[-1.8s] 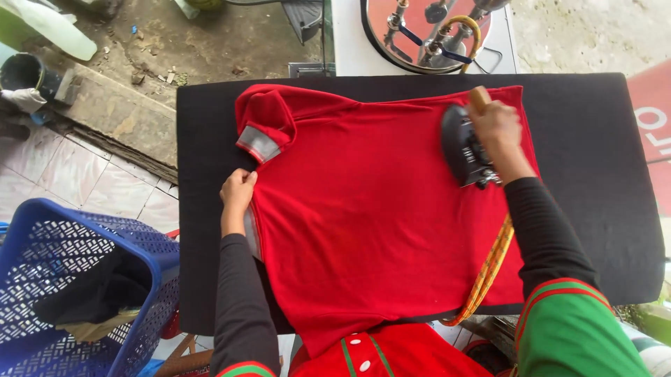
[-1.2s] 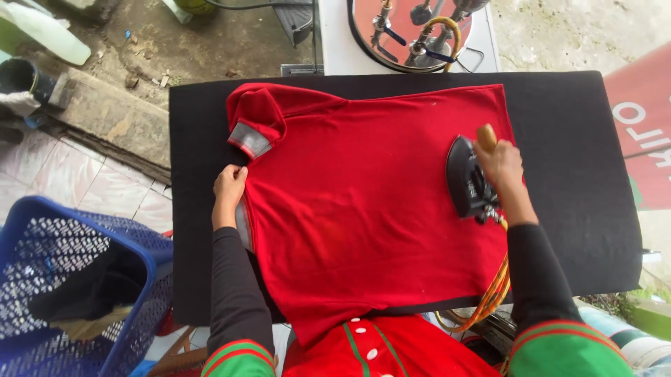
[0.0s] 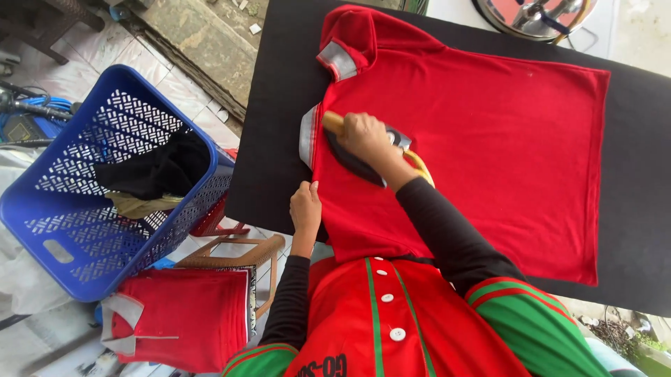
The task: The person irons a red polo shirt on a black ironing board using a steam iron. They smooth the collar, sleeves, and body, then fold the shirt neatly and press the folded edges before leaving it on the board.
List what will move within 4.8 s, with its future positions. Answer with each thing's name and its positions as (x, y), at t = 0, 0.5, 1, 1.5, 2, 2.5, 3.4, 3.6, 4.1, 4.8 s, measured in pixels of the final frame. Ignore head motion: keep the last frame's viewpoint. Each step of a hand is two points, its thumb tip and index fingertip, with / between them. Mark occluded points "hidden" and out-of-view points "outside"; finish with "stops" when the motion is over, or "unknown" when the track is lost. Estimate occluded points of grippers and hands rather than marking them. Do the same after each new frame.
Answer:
red polo shirt with grey collar: (456, 157) (454, 152) (448, 149) (461, 157) (455, 156) (482, 165) (461, 187) (458, 185) (466, 184) (464, 182)
steam iron with wooden handle: (365, 150) (446, 220) (595, 253) (613, 218) (642, 194) stops
left hand: (314, 182)/(312, 190) (314, 182)/(312, 190) (314, 183)/(311, 193) (329, 130)/(323, 125) (349, 53)/(346, 48) (359, 199)/(350, 201) (351, 195)/(347, 202) (347, 197)/(340, 204) (361, 142)/(370, 129) (343, 141)/(360, 131)
right hand: (340, 137)/(351, 130) (442, 213)/(457, 208) (619, 231)/(625, 243) (633, 190)/(648, 199) (585, 93)/(593, 82) (569, 124)/(567, 124) (574, 171)/(573, 158) (575, 181)/(576, 163) (387, 216)/(382, 203) (431, 242)/(427, 238)

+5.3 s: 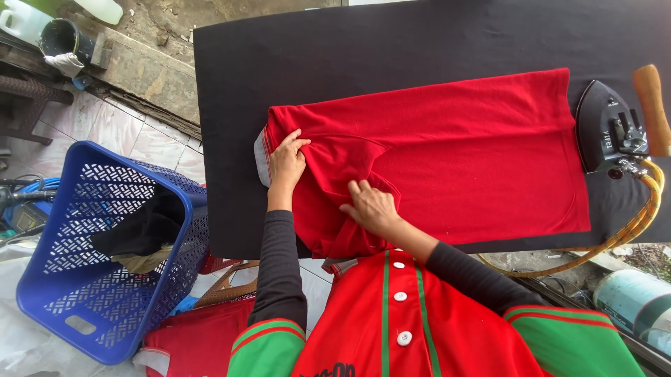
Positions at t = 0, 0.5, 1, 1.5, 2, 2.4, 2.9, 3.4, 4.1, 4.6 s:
red polo shirt with grey collar: (425, 165) (424, 162) (423, 168) (424, 164) (423, 165) (426, 167) (424, 169) (418, 146) (419, 147) (428, 146)
left hand: (297, 153)/(311, 142) (298, 151)/(311, 143) (300, 148)/(310, 143) (306, 132)/(304, 132) (301, 122)/(298, 116) (261, 202)/(252, 197) (317, 244)/(314, 254) (285, 186)/(292, 194) (306, 221)/(290, 211) (307, 153)/(307, 141)
right hand: (345, 213)/(355, 195) (388, 196)/(391, 193) (465, 179)/(461, 166) (585, 154)/(573, 143) (545, 110)/(550, 98) (553, 194)/(575, 189) (566, 211)/(571, 218) (590, 155)/(595, 154) (567, 151)/(571, 153) (525, 159)/(541, 149)

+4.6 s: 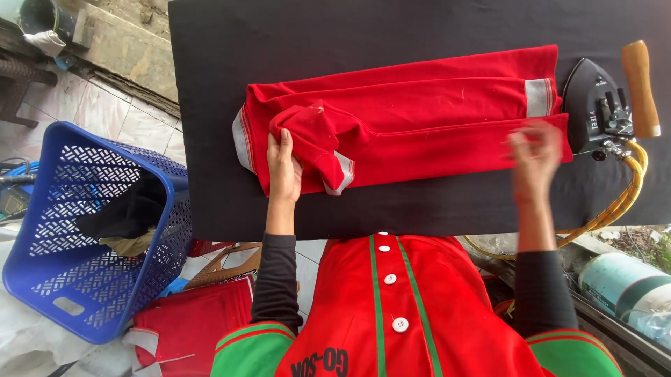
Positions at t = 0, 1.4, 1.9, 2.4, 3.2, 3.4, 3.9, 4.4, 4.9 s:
red polo shirt with grey collar: (409, 124) (400, 125) (403, 125) (398, 125) (392, 125) (397, 127) (393, 123) (389, 128) (396, 124)
steam iron with wooden handle: (602, 107) (602, 107) (602, 107) (602, 107) (596, 108) (612, 118) (449, 171) (334, 133) (354, 169)
left hand: (283, 130)/(284, 119) (293, 169)/(306, 167) (297, 171)/(309, 166) (287, 171)/(306, 169) (272, 202)/(262, 198) (276, 195)/(256, 188) (270, 188)/(270, 193) stops
right hand: (510, 137)/(526, 127) (537, 104)/(549, 95) (399, 106)/(383, 103) (444, 93)/(451, 92) (616, 76)/(628, 89) (637, 78)/(638, 116) (441, 158)/(464, 159) (322, 118)/(343, 114) (349, 172)/(357, 164)

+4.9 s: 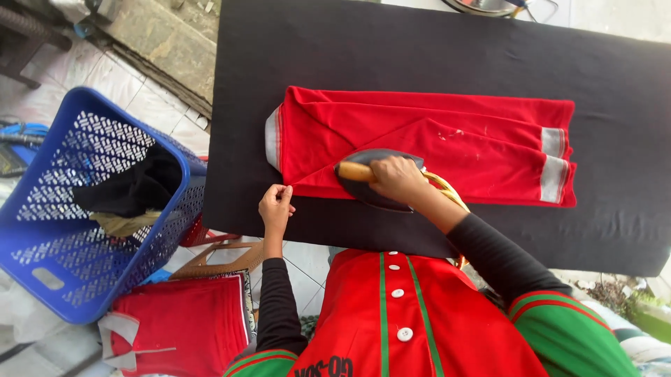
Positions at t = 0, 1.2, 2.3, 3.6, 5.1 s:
red polo shirt with grey collar: (421, 145) (427, 137) (409, 148) (362, 142) (401, 126)
steam iron with wooden handle: (380, 180) (427, 169) (581, 181) (625, 180) (625, 180)
left hand: (290, 187)/(290, 193) (290, 183)/(290, 189) (289, 184)/(287, 189) (299, 138)/(315, 135) (325, 94)/(338, 92)
right hand: (373, 182)/(380, 177) (425, 173)/(429, 165) (603, 175)/(610, 178) (393, 132)/(404, 111) (408, 190)/(383, 177)

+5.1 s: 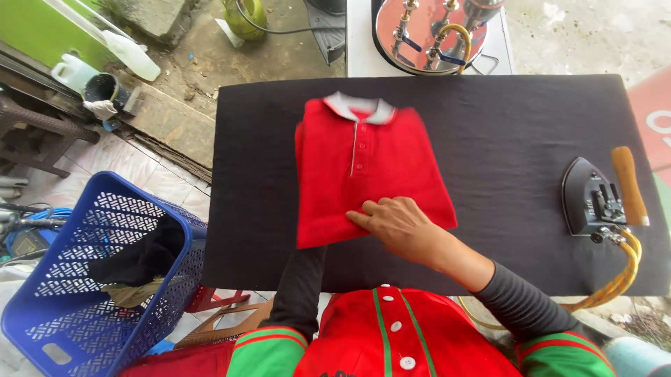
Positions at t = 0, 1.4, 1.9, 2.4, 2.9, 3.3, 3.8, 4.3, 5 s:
red polo shirt with grey collar: (369, 173) (389, 185) (389, 187) (391, 188) (392, 185) (378, 191) (394, 189) (393, 192) (392, 185)
steam iron with wooden handle: (596, 199) (596, 199) (596, 199) (592, 200) (518, 227) (416, 197) (360, 167) (371, 193) (394, 229)
left hand: (303, 153)/(317, 150) (359, 210)/(348, 212) (359, 241)/(355, 245) stops
right hand: (377, 226)/(355, 218) (439, 185)/(445, 194) (454, 204)/(463, 205) (602, 166)/(629, 178) (535, 209)/(543, 208) (425, 184)/(432, 172) (353, 146)/(357, 144) (356, 174)/(359, 169) (386, 227)/(390, 220)

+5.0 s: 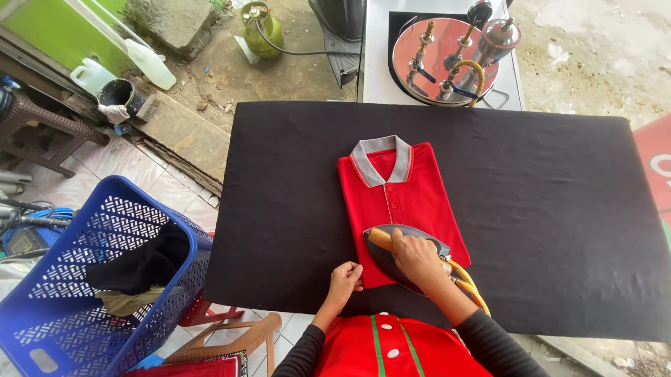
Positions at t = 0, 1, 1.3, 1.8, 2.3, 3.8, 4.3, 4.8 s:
steam iron with wooden handle: (404, 254) (420, 201) (419, 185) (443, 210) (482, 215) (489, 205) (495, 213) (495, 213)
left hand: (361, 266)/(364, 271) (362, 264)/(363, 271) (361, 265)/(362, 273) (360, 264)/(361, 271) (353, 255)/(354, 265) (364, 253)/(354, 267) stops
right hand: (396, 252)/(400, 245) (430, 187)/(436, 185) (430, 166)/(434, 163) (448, 188)/(455, 183) (495, 195)/(503, 198) (484, 190)/(485, 174) (428, 240)/(429, 222) (427, 241)/(428, 224)

